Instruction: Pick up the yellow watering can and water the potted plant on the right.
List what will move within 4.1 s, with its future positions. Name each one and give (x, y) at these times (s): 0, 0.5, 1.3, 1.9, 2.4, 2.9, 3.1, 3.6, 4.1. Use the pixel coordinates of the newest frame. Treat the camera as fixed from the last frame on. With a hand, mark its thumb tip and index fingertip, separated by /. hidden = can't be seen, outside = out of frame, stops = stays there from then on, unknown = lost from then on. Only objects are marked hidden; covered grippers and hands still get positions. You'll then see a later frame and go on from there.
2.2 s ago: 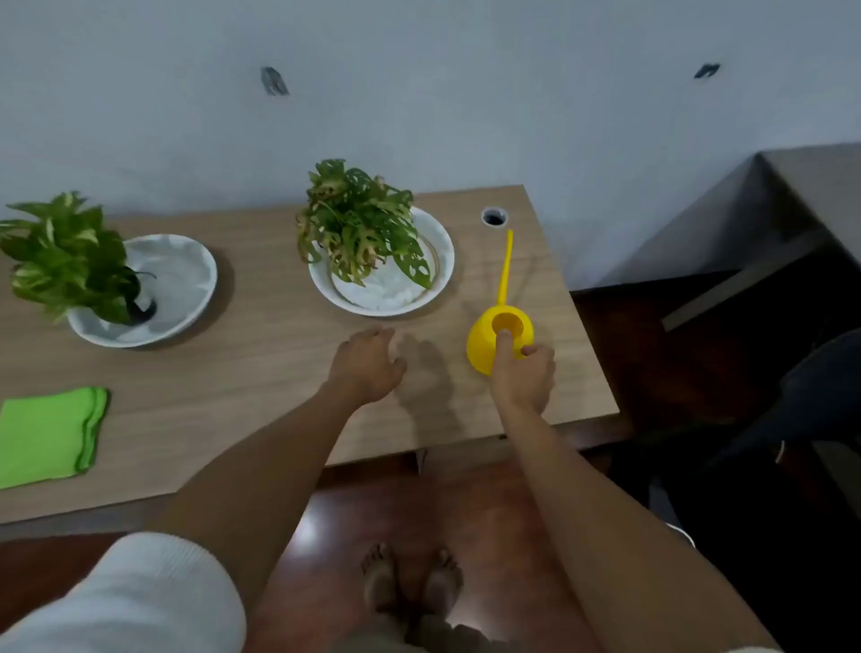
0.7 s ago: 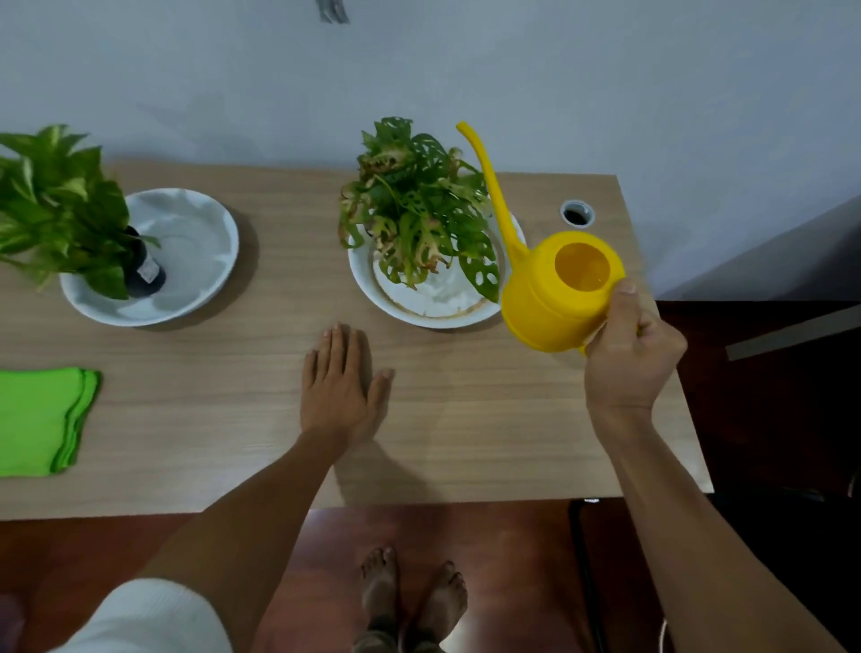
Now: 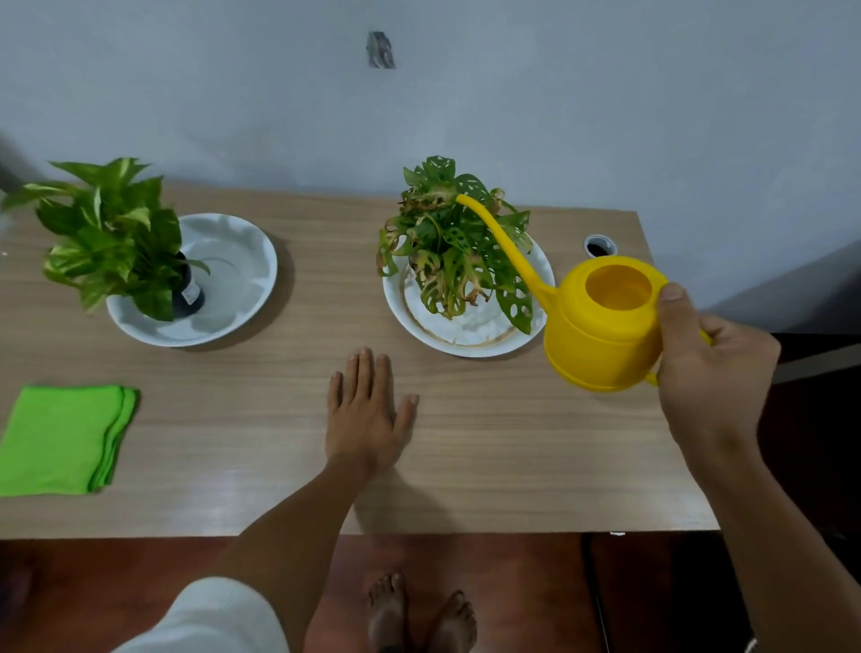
yellow watering can: (604, 324) (597, 320) (617, 312) (627, 302) (629, 316) (596, 298) (599, 303) (626, 314) (639, 311)
right hand: (676, 285)/(683, 369) (658, 271)/(681, 354) (682, 248)/(711, 336) (696, 234)/(718, 324) (699, 247)/(727, 337) (662, 225)/(693, 316) (668, 237)/(695, 323) (704, 247)/(715, 337) (717, 241)/(721, 335)

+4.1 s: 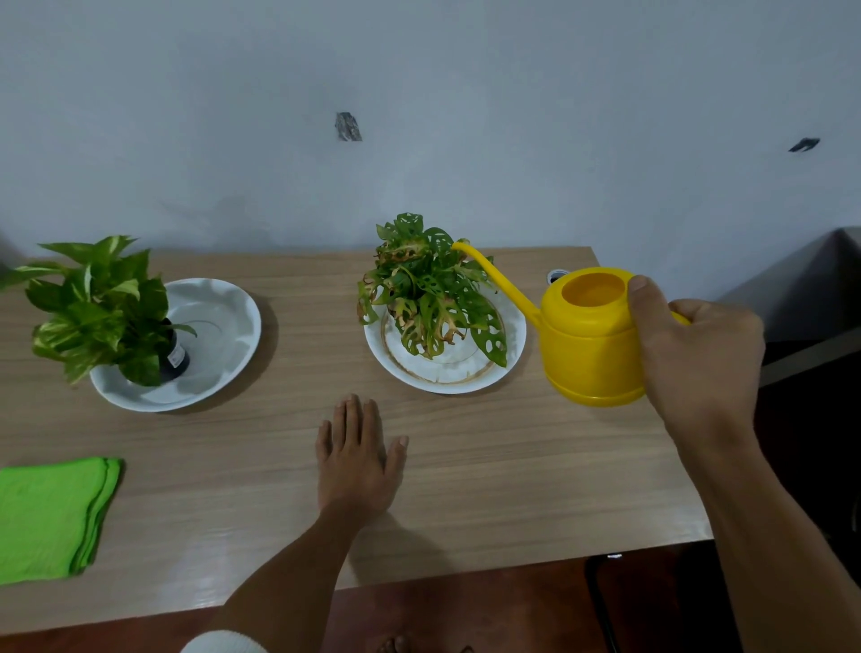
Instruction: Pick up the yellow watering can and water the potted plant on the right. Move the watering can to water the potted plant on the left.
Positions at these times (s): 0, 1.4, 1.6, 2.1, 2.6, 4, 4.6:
yellow watering can: (592, 337) (545, 328) (536, 327) (548, 330) (548, 345) (196, 348) (179, 371)
left hand: (398, 436)/(364, 400) (371, 440)/(343, 400) (370, 440)/(343, 400) (370, 440)/(344, 401) (370, 440)/(344, 401) (225, 477)/(179, 439) (210, 495)/(176, 446)
right hand: (644, 274)/(662, 351) (594, 263)/(626, 341) (582, 262)/(613, 340) (598, 266)/(628, 344) (601, 282)/(633, 361) (234, 284)/(272, 345) (215, 318)/(242, 381)

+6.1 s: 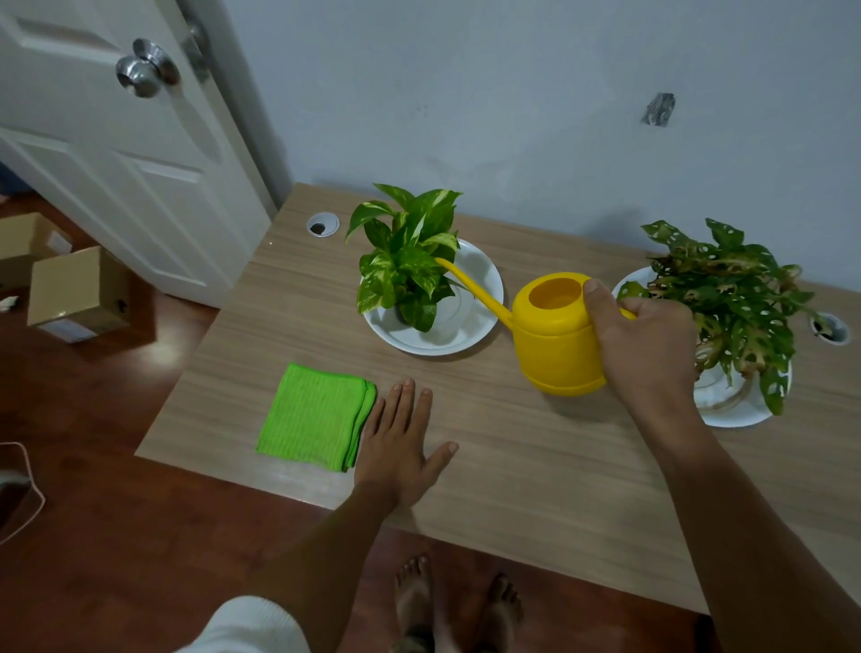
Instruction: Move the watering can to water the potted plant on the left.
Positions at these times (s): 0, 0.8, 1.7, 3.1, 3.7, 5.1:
yellow watering can: (557, 334) (557, 318) (556, 314) (570, 283) (571, 293) (596, 316)
right hand: (592, 280)/(627, 343) (585, 258)/(616, 326) (577, 249)/(604, 306) (605, 209)/(658, 279) (605, 217)/(637, 288) (637, 245)/(679, 320)

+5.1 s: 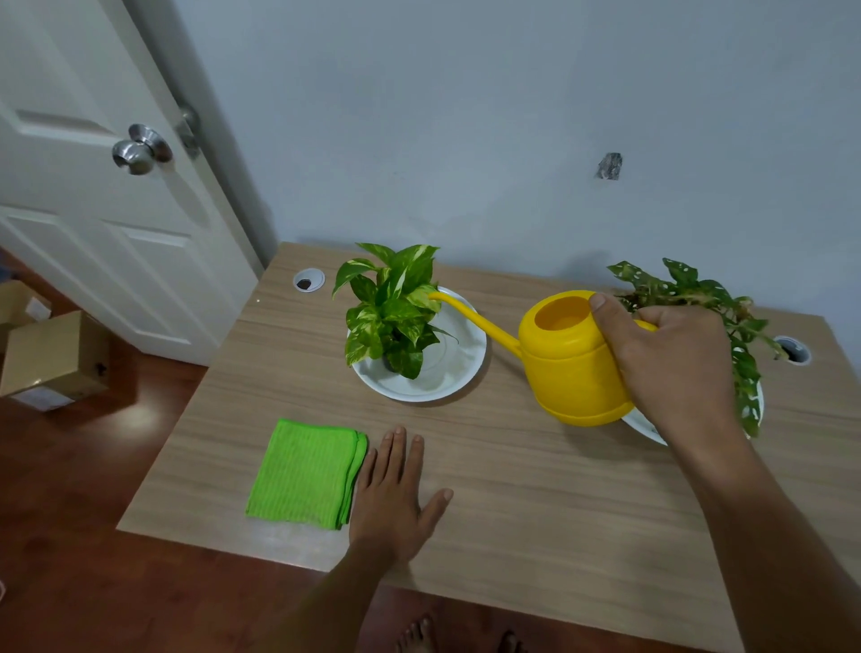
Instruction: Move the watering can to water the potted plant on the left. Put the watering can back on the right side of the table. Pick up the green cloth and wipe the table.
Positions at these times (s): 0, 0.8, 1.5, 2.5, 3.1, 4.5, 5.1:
yellow watering can: (570, 358) (594, 459) (731, 551) (836, 558) (847, 561) hidden (853, 565)
folded green cloth: (308, 473) (308, 473) (308, 473) (308, 473) (308, 473) (320, 471) (393, 468)
left hand: (443, 489)/(413, 439) (483, 518)/(456, 466) (652, 589)/(613, 522) (725, 577)/(676, 509) (695, 569)/(664, 518) (280, 478)/(264, 457) (350, 473)/(361, 447)
right hand: (598, 293)/(643, 358) (667, 481)/(670, 528) outside/(843, 652) outside outside (323, 478)/(356, 478) (412, 478)/(409, 449)

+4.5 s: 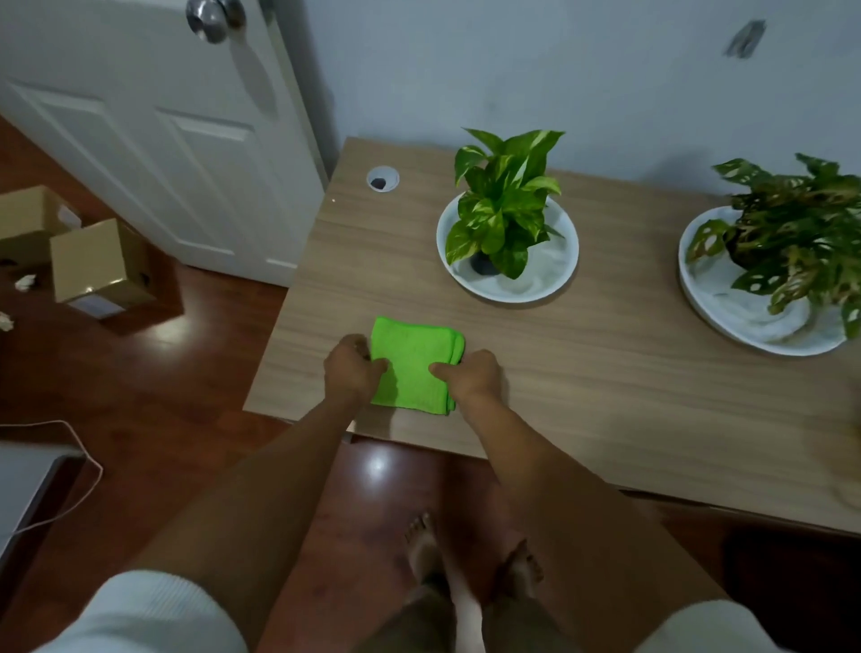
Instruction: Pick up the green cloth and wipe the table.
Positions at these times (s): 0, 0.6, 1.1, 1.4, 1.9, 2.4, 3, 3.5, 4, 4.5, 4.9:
folded green cloth: (414, 365) (492, 361) (620, 352) (625, 353) (628, 350) (620, 303) (623, 270) (609, 256) (587, 274) (586, 305) (601, 306)
left hand: (386, 368)/(366, 350) (464, 361)/(474, 338) (610, 349)/(608, 312) (615, 350)/(617, 324) (542, 352)/(479, 326) (542, 351)/(480, 323) (546, 353)/(502, 317) stops
right hand: (429, 368)/(455, 370) (526, 366)/(517, 342) (679, 365)/(677, 330) (689, 365)/(678, 332) (607, 342)/(643, 324) (611, 316)/(612, 284) (613, 278)/(617, 251) (594, 269)/(594, 243) (573, 296)/(569, 269) (590, 334)/(575, 305) (603, 336)/(589, 306)

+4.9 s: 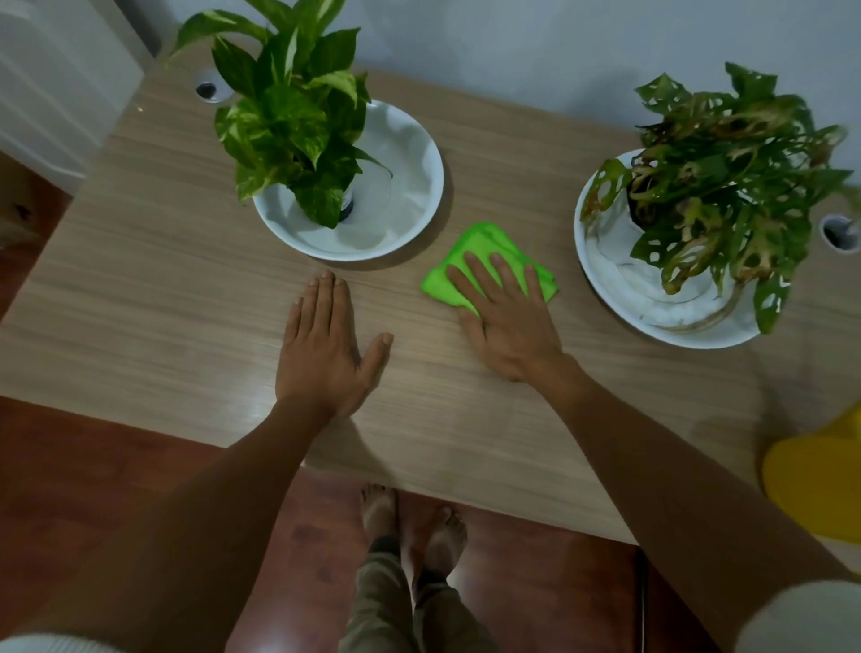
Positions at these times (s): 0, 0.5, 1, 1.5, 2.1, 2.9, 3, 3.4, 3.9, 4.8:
folded green cloth: (488, 272) (538, 275) (533, 199) (539, 202) (512, 210) (492, 270) (530, 308) (553, 323) (531, 283) (503, 261)
left hand: (382, 332)/(335, 283) (445, 337)/(408, 280) (446, 337)/(410, 281) (446, 339)/(411, 282) (446, 335)/(410, 280) (445, 337)/(411, 279) (446, 338)/(410, 280) (448, 337)/(412, 279) (378, 363)/(334, 309) (374, 364)/(332, 310)
right hand: (464, 312)/(455, 272) (509, 298)/(516, 257) (500, 196)/(535, 167) (507, 203)/(535, 176) (475, 227)/(484, 190) (464, 304)/(464, 261) (500, 344)/(497, 299) (525, 357)/(518, 314) (501, 315)/(499, 272) (466, 285)/(473, 245)

